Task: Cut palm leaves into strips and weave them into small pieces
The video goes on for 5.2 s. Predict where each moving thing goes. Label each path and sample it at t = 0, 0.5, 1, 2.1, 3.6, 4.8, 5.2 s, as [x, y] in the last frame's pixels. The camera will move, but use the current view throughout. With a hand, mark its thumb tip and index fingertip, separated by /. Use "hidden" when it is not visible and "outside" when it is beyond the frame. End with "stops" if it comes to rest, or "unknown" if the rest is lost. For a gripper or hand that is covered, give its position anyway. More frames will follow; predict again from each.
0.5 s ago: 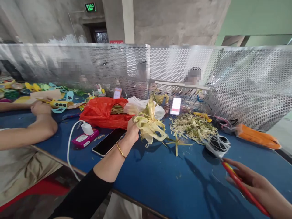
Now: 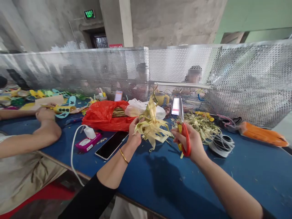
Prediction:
bunch of pale yellow-green leaves: [151, 125] [159, 128] [164, 134] [164, 130] [163, 129] [156, 126] [162, 127]
scissors with red and yellow handles: [183, 131] [180, 123] [181, 130] [185, 131] [179, 146] stops
left hand: [147, 119]/[144, 119] [155, 124]/[153, 121] [161, 133]/[161, 129] [157, 131]/[157, 127] [153, 129]/[156, 126] [152, 129]/[151, 121] [154, 131]/[154, 124]
right hand: [172, 131]/[176, 124] [169, 123]/[174, 118] [170, 131]/[173, 127] [176, 125]/[179, 129] [167, 144]/[175, 148] [171, 140]/[168, 150] [169, 141]/[172, 151]

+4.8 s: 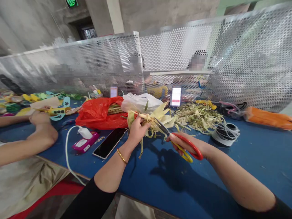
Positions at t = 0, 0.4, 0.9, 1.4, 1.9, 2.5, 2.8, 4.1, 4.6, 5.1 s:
bunch of pale yellow-green leaves: [154, 120] [160, 121] [164, 119] [163, 119] [164, 121] [164, 121] [164, 121] [162, 116] [166, 115] [166, 115]
scissors with red and yellow handles: [178, 141] [178, 139] [177, 140] [175, 143] [174, 143] [175, 141] [175, 140] [174, 143] [171, 144] [171, 142]
left hand: [150, 123]/[148, 115] [152, 126]/[151, 118] [155, 127]/[156, 121] [154, 122]/[151, 121] [155, 124]/[155, 123] [156, 125]/[155, 123] [155, 124]/[154, 122] [144, 120]/[144, 119] [147, 122]/[148, 122] [149, 122]/[150, 122]
right hand: [168, 135]/[167, 144] [166, 136]/[171, 145] [164, 133]/[168, 143] [164, 138]/[172, 143] [162, 137]/[171, 143] [163, 137]/[172, 143] [163, 136]/[175, 143] [171, 125]/[163, 144] [166, 128]/[159, 143] [167, 128]/[160, 142]

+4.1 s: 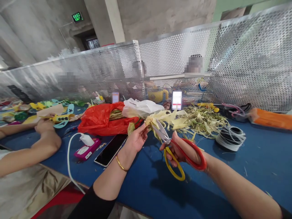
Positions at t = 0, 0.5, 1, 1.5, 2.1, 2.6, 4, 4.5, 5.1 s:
bunch of pale yellow-green leaves: [163, 120] [168, 120] [168, 120] [170, 122] [168, 120] hidden [164, 122] [168, 124] [171, 129]
left hand: [145, 125]/[145, 124] [148, 127]/[149, 127] [150, 128]/[151, 127] [153, 130]/[154, 131] [153, 128]/[155, 130] unknown
right hand: [172, 131]/[164, 151] [167, 133]/[161, 149] [168, 133]/[161, 149] [167, 133]/[163, 146] [161, 145]/[165, 149] [161, 137]/[160, 151] [161, 138]/[160, 152] [160, 138]/[161, 152] [163, 135]/[162, 151]

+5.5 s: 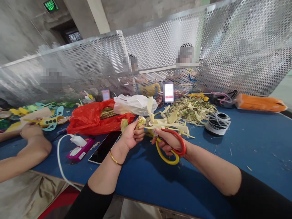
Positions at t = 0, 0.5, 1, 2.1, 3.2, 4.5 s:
bunch of pale yellow-green leaves: [161, 123] [151, 125] [151, 125] [132, 138] [132, 137] [130, 132]
scissors with red and yellow handles: [164, 140] [162, 143] [253, 162] [247, 160] stops
single pale leaf strip: hidden hidden [175, 145] [168, 137] [179, 143] [180, 147]
left hand: [140, 118]/[140, 129] [134, 110]/[137, 115] [176, 97]/[173, 102] [151, 124]/[156, 117] [144, 126]/[154, 123] [185, 147]/[183, 147]
right hand: [155, 127]/[153, 143] [164, 120]/[150, 150] [236, 162]/[227, 155] [182, 160]/[174, 152] [192, 132]/[190, 132] [196, 127]/[194, 127]

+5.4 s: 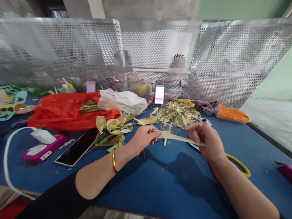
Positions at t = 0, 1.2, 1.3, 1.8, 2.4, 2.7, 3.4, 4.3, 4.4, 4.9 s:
scissors with red and yellow handles: [230, 164] [230, 164] [230, 164] [230, 164] [230, 164] [230, 164] [217, 164] [216, 180] [209, 181] [181, 172]
single pale leaf strip: [176, 137] [171, 156] [170, 155] [168, 148] [167, 149] [165, 149] [161, 137] [161, 133] [161, 133] [161, 138]
left hand: [163, 132]/[159, 137] [170, 148]/[167, 150] [170, 148]/[166, 151] [171, 151]/[169, 152] [174, 143]/[171, 148] [173, 143]/[169, 146] [165, 139]/[160, 142] [164, 135]/[160, 139] [164, 135]/[160, 139] [165, 139]/[162, 143]
right hand: [201, 120]/[186, 128] [168, 139]/[170, 146] [167, 142]/[172, 146] [172, 136]/[176, 143] [170, 137]/[172, 143] [169, 139]/[171, 144] [219, 164]/[213, 153] [206, 181]/[199, 159] [198, 183]/[193, 159] [176, 163]/[177, 162]

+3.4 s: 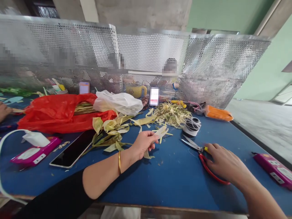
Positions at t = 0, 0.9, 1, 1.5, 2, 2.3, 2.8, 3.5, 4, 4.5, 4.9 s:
scissors with red and yellow handles: [205, 155] [203, 164] [197, 165] [175, 158] [216, 166] [215, 164] [205, 157] stops
single pale leaf strip: [157, 135] [157, 132] [157, 131] [157, 136] [146, 131] [146, 127] [148, 130] [148, 130] [148, 129] [153, 136] [158, 142]
small pale leaf offcut: hidden hidden hidden hidden [162, 141] [162, 141] [162, 141] [162, 141] [174, 114] hidden hidden
left hand: [161, 136]/[157, 139] [160, 133]/[156, 136] [160, 133]/[157, 136] [161, 136]/[158, 140] [156, 126]/[151, 132] [153, 129]/[149, 131] [153, 131]/[151, 137] stops
right hand: [208, 156]/[203, 148] [196, 170]/[191, 153] [190, 172]/[186, 153] [171, 157]/[172, 157] [209, 164]/[210, 156] [214, 160]/[210, 159] [163, 132]/[163, 133] [171, 120]/[171, 121] [175, 118]/[176, 121] [166, 125]/[165, 126] [158, 141]/[159, 143]

